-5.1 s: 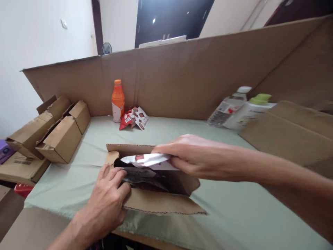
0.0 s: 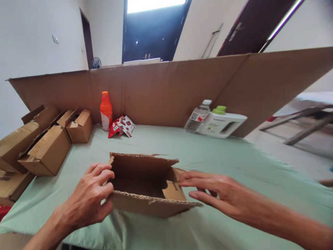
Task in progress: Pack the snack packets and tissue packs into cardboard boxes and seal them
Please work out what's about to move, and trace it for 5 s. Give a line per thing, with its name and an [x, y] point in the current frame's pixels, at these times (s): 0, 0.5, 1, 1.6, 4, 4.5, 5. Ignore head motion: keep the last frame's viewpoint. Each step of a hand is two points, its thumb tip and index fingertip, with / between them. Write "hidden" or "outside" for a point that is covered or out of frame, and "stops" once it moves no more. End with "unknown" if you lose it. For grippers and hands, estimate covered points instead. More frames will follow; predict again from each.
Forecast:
cardboard box with torn flaps: [148, 186] [137, 171] [128, 157] [151, 164] hidden [145, 167] [129, 178]
red snack packet: [115, 129] [115, 129] [132, 144] [189, 174] [132, 177] stops
pink snack packet: hidden hidden hidden [128, 120] [146, 149] [149, 150] [164, 150]
right hand: [186, 188]/[173, 187] [127, 131]/[124, 127] [146, 143]/[143, 143] [181, 176]/[177, 173] [154, 149]/[151, 145] [146, 150]/[150, 150] [169, 148]/[165, 151]

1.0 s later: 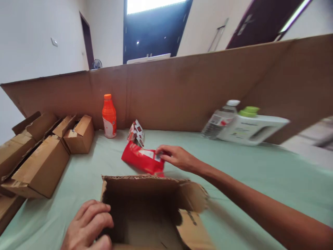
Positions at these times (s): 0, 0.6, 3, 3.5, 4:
cardboard box with torn flaps: [151, 214] [157, 218] hidden [170, 228] [155, 239]
red snack packet: [143, 159] [229, 210] [147, 213] stops
pink snack packet: hidden [138, 133] [159, 163] [163, 165] [205, 187]
right hand: [160, 156]/[155, 156] [218, 212]/[208, 202] [171, 165]/[164, 157] [160, 165]/[163, 164] [224, 195]/[207, 189]

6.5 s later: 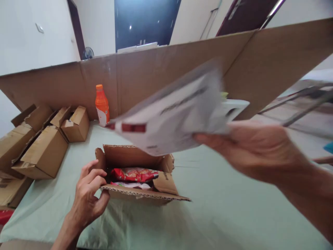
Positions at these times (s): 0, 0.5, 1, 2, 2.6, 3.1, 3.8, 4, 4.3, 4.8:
cardboard box with torn flaps: [136, 177] [133, 183] [132, 183] [139, 183] [67, 161] [64, 155] stops
white packet with brown squares: [172, 115] [127, 167] [88, 177] stops
left hand: [101, 185]/[106, 190] [99, 188]/[104, 191] [96, 189]/[97, 175] [109, 180]/[116, 166] [69, 177]/[67, 166] [80, 182]/[72, 169] [110, 209]/[105, 191] [112, 213]/[106, 194] stops
right hand: [199, 136]/[178, 129] [144, 170]/[139, 174] [168, 152]/[157, 147] [163, 197]/[153, 171] [87, 157]/[82, 144] [125, 192]/[118, 182] stops

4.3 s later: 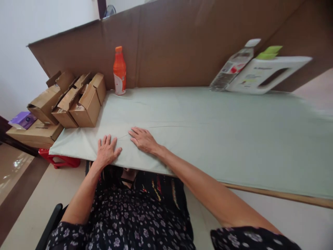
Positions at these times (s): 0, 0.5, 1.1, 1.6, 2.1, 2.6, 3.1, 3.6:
cardboard box with torn flaps: [85, 108] [85, 108] [85, 108] [83, 106] [94, 116] [107, 126] [111, 128] [111, 128]
left hand: [119, 148]/[116, 138] [120, 148]/[116, 139] [112, 146]/[108, 137] [82, 105]/[80, 107] [85, 121]/[84, 124] [83, 133]/[85, 137] [87, 138]/[89, 138] [87, 137]/[90, 138]
right hand: [131, 138]/[127, 133] [131, 138]/[127, 132] [131, 140]/[127, 135] [129, 141]/[126, 135] [129, 141]/[126, 135] [133, 143]/[129, 139] stops

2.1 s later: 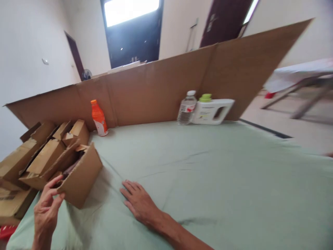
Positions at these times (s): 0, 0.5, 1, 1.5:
cardboard box with torn flaps: [77, 175] [93, 189] [98, 194] [98, 195]
left hand: [63, 190]/[63, 194] [57, 219]/[61, 219] [63, 227]/[66, 226] [64, 224]/[67, 225]
right hand: [124, 201]/[119, 191] [130, 203]/[123, 196] [130, 202]/[125, 199] [130, 202]/[125, 201]

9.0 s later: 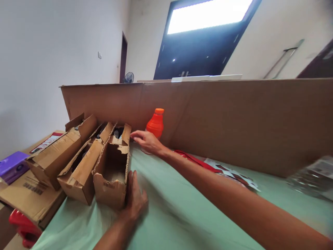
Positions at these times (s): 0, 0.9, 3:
silver-white snack packet: [119, 132] hidden [181, 160]
left hand: [144, 193]/[135, 173] [143, 194]/[136, 173] [143, 195]/[144, 183]

